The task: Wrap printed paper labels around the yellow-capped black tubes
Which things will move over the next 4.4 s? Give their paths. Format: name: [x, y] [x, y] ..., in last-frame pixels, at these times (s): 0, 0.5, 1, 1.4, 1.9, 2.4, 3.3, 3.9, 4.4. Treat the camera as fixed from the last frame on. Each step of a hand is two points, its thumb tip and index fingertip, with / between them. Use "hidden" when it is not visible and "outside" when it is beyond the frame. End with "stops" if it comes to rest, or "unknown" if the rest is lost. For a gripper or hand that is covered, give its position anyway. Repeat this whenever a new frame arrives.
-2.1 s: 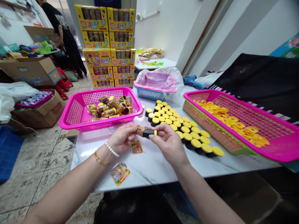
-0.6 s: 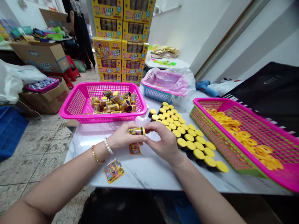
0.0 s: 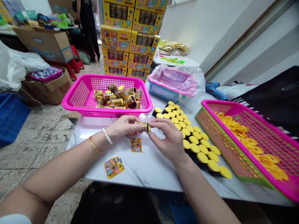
yellow-capped black tube: [144, 127] [144, 126] [146, 131] [143, 128] [140, 99] hidden hidden hidden hidden
printed yellow label sleeve: [141, 126] [143, 125] [145, 130] [143, 128] [138, 99] hidden hidden hidden hidden
printed yellow label sleeve: [136, 145] [136, 145] [136, 145] [136, 145] [136, 145] [146, 137] [151, 129] [143, 129] [145, 129]
left hand: [150, 127]/[144, 128] [151, 131]/[146, 127] [149, 122]/[144, 132] [146, 117]/[144, 130] [139, 107]/[139, 123] [145, 137]/[141, 134] [153, 126]/[145, 133] [151, 130]/[143, 131] [147, 129]/[144, 129]
right hand: [151, 130]/[150, 126] [148, 128]/[149, 128] [150, 130]/[151, 128] [148, 131]/[151, 128] [141, 106]/[145, 102] [150, 129]/[148, 130] [160, 125]/[153, 133] [173, 137]/[178, 135] [169, 137]/[167, 128]

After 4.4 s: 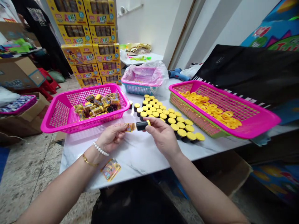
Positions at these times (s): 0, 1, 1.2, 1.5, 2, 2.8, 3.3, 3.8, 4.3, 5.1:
yellow-capped black tube: [143, 126] [138, 126] [139, 125] [139, 124] [129, 128] [130, 130] [127, 132] [124, 121] hidden hidden
printed yellow label sleeve: [131, 127] [129, 126] [131, 126] [135, 126] [127, 128] [130, 130] [127, 131] [123, 120] hidden hidden
printed yellow label sleeve: hidden hidden hidden hidden hidden hidden hidden hidden [106, 173] [128, 128]
left hand: [130, 126]/[128, 127] [130, 125]/[130, 126] [130, 124]/[130, 127] [130, 124]/[130, 120] [133, 133]/[129, 127] [131, 125]/[129, 128] [128, 118]/[129, 134] [116, 111]/[126, 126] [127, 122]/[122, 129] [131, 124]/[126, 133]
right hand: [145, 126]/[144, 120] [138, 129]/[140, 122] [140, 126]/[141, 121] [139, 127]/[139, 118] [132, 133]/[130, 126] [133, 132]/[130, 123] [130, 136]/[130, 131] [126, 118]/[124, 114] [110, 174]/[107, 173] [128, 124]/[131, 127]

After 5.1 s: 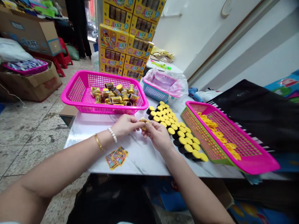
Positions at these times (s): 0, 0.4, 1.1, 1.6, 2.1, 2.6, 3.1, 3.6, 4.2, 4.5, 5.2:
printed yellow label sleeve: [143, 124] [146, 125] [148, 125] [151, 123] [148, 123] [148, 126] [149, 123] [152, 126] [145, 127] [146, 126] [143, 123]
left hand: [148, 123]/[139, 129] [148, 119]/[142, 122] [149, 125]/[144, 122] [148, 126]/[146, 125] [151, 125]/[145, 124] [152, 128]/[147, 128] [147, 129]/[151, 122] [149, 130]/[153, 126] [150, 127]/[145, 128] [149, 124]/[146, 126] [145, 117]/[141, 120]
right hand: [147, 121]/[144, 125] [149, 122]/[148, 130] [147, 124]/[148, 125] [149, 124]/[148, 124] [147, 125]/[149, 124] [145, 129]/[148, 124] [151, 125]/[153, 120] [154, 128]/[150, 120] [168, 130]/[171, 130] [166, 130]/[169, 132] [154, 128]/[157, 125]

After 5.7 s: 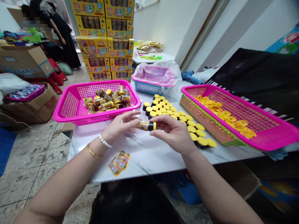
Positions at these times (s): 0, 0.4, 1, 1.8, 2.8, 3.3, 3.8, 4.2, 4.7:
yellow-capped black tube: [149, 126] [141, 126] [138, 127] [138, 130] [124, 99] stops
printed yellow label sleeve: [144, 126] [139, 125] [137, 127] [138, 130] [127, 100] stops
printed yellow label sleeve: hidden hidden hidden hidden [117, 163] [138, 130] [135, 133] [140, 130] [146, 127]
left hand: [142, 122]/[142, 116] [143, 127]/[143, 123] [144, 132]/[143, 124] [142, 119]/[141, 130] [135, 116]/[130, 123] [143, 131]/[137, 134] [135, 128]/[137, 130] [142, 125]/[136, 120] [140, 118]/[140, 126]
right hand: [148, 132]/[150, 122] [144, 130]/[141, 123] [143, 129]/[144, 126] [143, 134]/[144, 128] [125, 146]/[125, 144] [141, 131]/[140, 126] [138, 131]/[143, 138] [142, 124]/[146, 131] [148, 120]/[148, 131]

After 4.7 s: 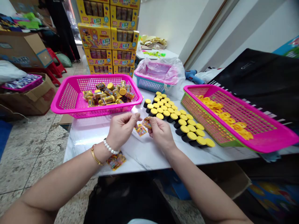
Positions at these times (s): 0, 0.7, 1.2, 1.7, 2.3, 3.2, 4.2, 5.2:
yellow-capped black tube: hidden hidden hidden [163, 115] [145, 117] [147, 120] [141, 124] [145, 127]
printed yellow label sleeve: [147, 123] [147, 121] [144, 122] [141, 123] [136, 115] [140, 117] [138, 123] [144, 127]
left hand: [142, 113]/[141, 122] [143, 120]/[142, 119] [141, 122]/[141, 121] [141, 120]/[141, 121] [134, 114]/[137, 113] [140, 113]/[138, 116] [145, 124]/[143, 122] [146, 120]/[142, 127]
right hand: [149, 116]/[148, 128] [148, 118]/[150, 130] [142, 123]/[144, 131] [159, 115]/[162, 116] [149, 118]/[149, 113] [148, 123]/[152, 118] [144, 127]/[145, 122] [149, 122]/[145, 115]

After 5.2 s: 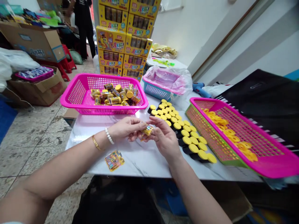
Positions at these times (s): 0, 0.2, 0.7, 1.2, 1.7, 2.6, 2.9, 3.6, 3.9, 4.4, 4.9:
printed yellow label sleeve: [142, 134] [142, 134] [142, 134] [141, 126] [142, 114] [144, 115] [145, 119] [144, 121] [142, 118] [144, 120] [147, 119]
yellow-capped black tube: hidden hidden hidden hidden hidden hidden hidden [164, 125] [158, 118] [151, 120] [152, 120]
left hand: [150, 124]/[144, 131] [148, 121]/[143, 131] [135, 120]/[133, 124] [146, 121]/[140, 124] [138, 109]/[133, 110] [147, 119]/[139, 117] [145, 116]/[138, 119] [145, 118]/[136, 121] [144, 115]/[137, 119] [144, 116]/[138, 118] [146, 117]/[141, 115]
right hand: [153, 127]/[149, 119] [142, 134]/[144, 123] [141, 118]/[140, 114] [145, 122]/[141, 122] [144, 114]/[146, 118] [141, 118]/[144, 115] [147, 116]/[149, 120] [163, 125]/[166, 121] [159, 118]/[163, 113] [151, 120]/[157, 119] [151, 124]/[155, 116]

